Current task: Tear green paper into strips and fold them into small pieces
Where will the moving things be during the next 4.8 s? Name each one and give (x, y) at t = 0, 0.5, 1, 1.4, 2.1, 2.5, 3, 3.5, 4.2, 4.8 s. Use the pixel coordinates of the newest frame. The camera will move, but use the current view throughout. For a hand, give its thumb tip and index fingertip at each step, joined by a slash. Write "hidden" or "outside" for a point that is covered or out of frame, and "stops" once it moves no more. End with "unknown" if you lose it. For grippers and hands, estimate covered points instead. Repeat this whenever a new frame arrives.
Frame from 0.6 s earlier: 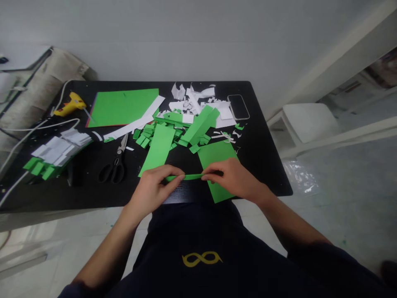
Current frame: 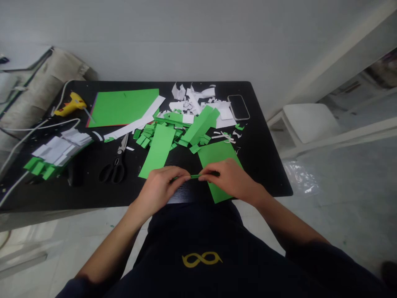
left hand: (188, 176)/(189, 179) (192, 175)/(194, 178) (192, 175)/(195, 178) (193, 176)/(194, 179) (190, 175)/(189, 180) (192, 179)/(193, 183) (192, 175)/(191, 179) (180, 176)/(179, 181) (172, 175)/(170, 179) (162, 168)/(159, 174)
right hand: (199, 177)/(198, 179) (197, 177)/(196, 180) (201, 175)/(201, 177) (201, 176)/(201, 178) (204, 172)/(205, 173) (199, 178)/(201, 179) (199, 173)/(202, 170) (207, 166)/(209, 168) (209, 175)/(209, 177) (215, 176)/(217, 179)

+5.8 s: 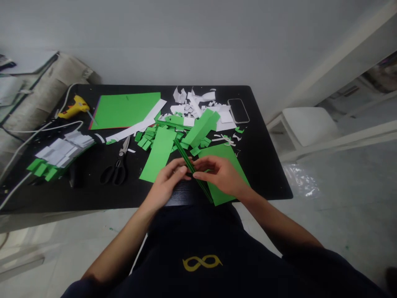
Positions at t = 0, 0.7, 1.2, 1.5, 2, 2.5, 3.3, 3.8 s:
creased green paper strip: (192, 169) (194, 172) (195, 189) (196, 186) (200, 184) (194, 176) (190, 174) (191, 174)
left hand: (187, 166)/(191, 163) (196, 172)/(189, 172) (193, 172)/(190, 169) (190, 171)/(189, 172) (195, 177)/(190, 168) (188, 171)/(182, 172) (186, 173)/(184, 169) (186, 173)/(184, 168)
right hand: (192, 176)/(193, 166) (191, 172)/(198, 171) (195, 170)/(195, 170) (199, 168)/(195, 161) (193, 176)/(195, 173) (198, 176)/(203, 170) (200, 172)/(203, 169) (200, 172)/(203, 169)

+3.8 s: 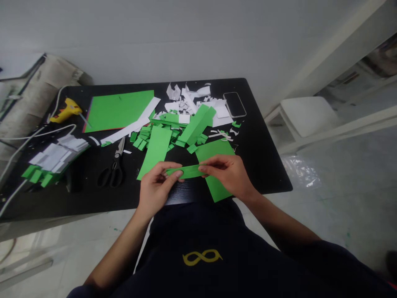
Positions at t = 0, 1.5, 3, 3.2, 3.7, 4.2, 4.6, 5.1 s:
creased green paper strip: (187, 172) (188, 170) (190, 171) (190, 171) (190, 169) (190, 166) (191, 168) (202, 195)
left hand: (182, 171)/(180, 167) (179, 172)/(176, 168) (175, 172)/(174, 173) (174, 170)/(173, 173) (175, 169)/(173, 171) (179, 169)/(176, 171) (175, 168)/(174, 173) (193, 180)/(191, 185)
right hand: (196, 169)/(199, 166) (198, 164)/(201, 162) (203, 165)/(205, 161) (202, 164)/(204, 161) (202, 162)/(204, 160) (205, 159)/(207, 158) (204, 166)/(207, 166) (193, 180)/(195, 182)

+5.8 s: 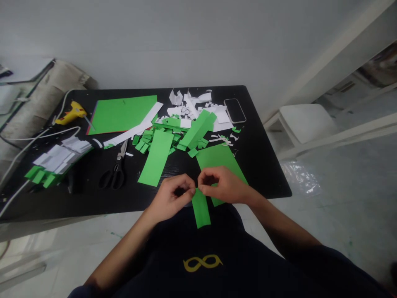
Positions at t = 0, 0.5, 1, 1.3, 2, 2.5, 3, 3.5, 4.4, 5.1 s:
left hand: (194, 188)/(193, 194) (192, 186)/(189, 191) (188, 187)/(187, 190) (193, 188)/(192, 192) (186, 186)/(184, 190) (190, 189)/(192, 182) stops
right hand: (200, 189)/(200, 189) (196, 189)/(199, 187) (195, 187)/(199, 189) (194, 191)/(196, 192) (196, 185)/(200, 186) (194, 185)/(200, 186) stops

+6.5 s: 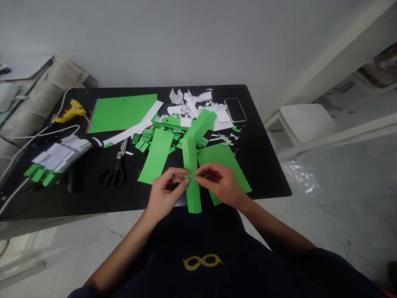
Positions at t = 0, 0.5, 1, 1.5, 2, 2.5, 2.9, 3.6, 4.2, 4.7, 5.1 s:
creased green paper strip: (192, 175) (192, 171) (196, 184) (197, 182) (194, 181) (195, 181) (195, 182) (199, 180) (201, 177) (201, 177) (199, 175)
left hand: (190, 179)/(189, 175) (189, 178)/(189, 174) (188, 178)/(191, 180) (197, 182)/(191, 173) (197, 183)/(193, 185) (196, 184)/(192, 190) (196, 185)/(194, 191) (195, 182)/(196, 191) (193, 182)/(197, 187) (192, 182)/(196, 187) (191, 181)/(194, 186)
right hand: (194, 179)/(195, 177) (193, 179)/(193, 173) (194, 180)/(194, 177) (197, 172)/(200, 171) (198, 169)/(199, 172) (197, 171)/(200, 171) (198, 170)/(200, 170) (199, 171)/(201, 170) (204, 165)/(204, 167) (206, 162)/(205, 167) (206, 166)/(206, 169)

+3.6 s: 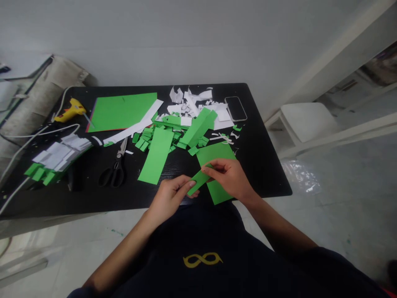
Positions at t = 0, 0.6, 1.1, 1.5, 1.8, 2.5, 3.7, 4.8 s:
creased green paper strip: (199, 179) (202, 176) (202, 176) (199, 174) (198, 174) (196, 172) (201, 190) (194, 187)
left hand: (195, 181)/(197, 190) (194, 182)/(197, 186) (192, 182)/(197, 186) (191, 180)/(194, 185) (191, 180)/(193, 184) (191, 178)/(191, 183) (190, 177)/(188, 182) (185, 170)/(183, 179)
right hand: (199, 170)/(201, 169) (205, 164)/(204, 166) (206, 161)/(205, 166) (206, 165)/(206, 168) (206, 163)/(205, 167) (204, 165)/(206, 170) (190, 182)/(194, 186) (190, 182)/(192, 184)

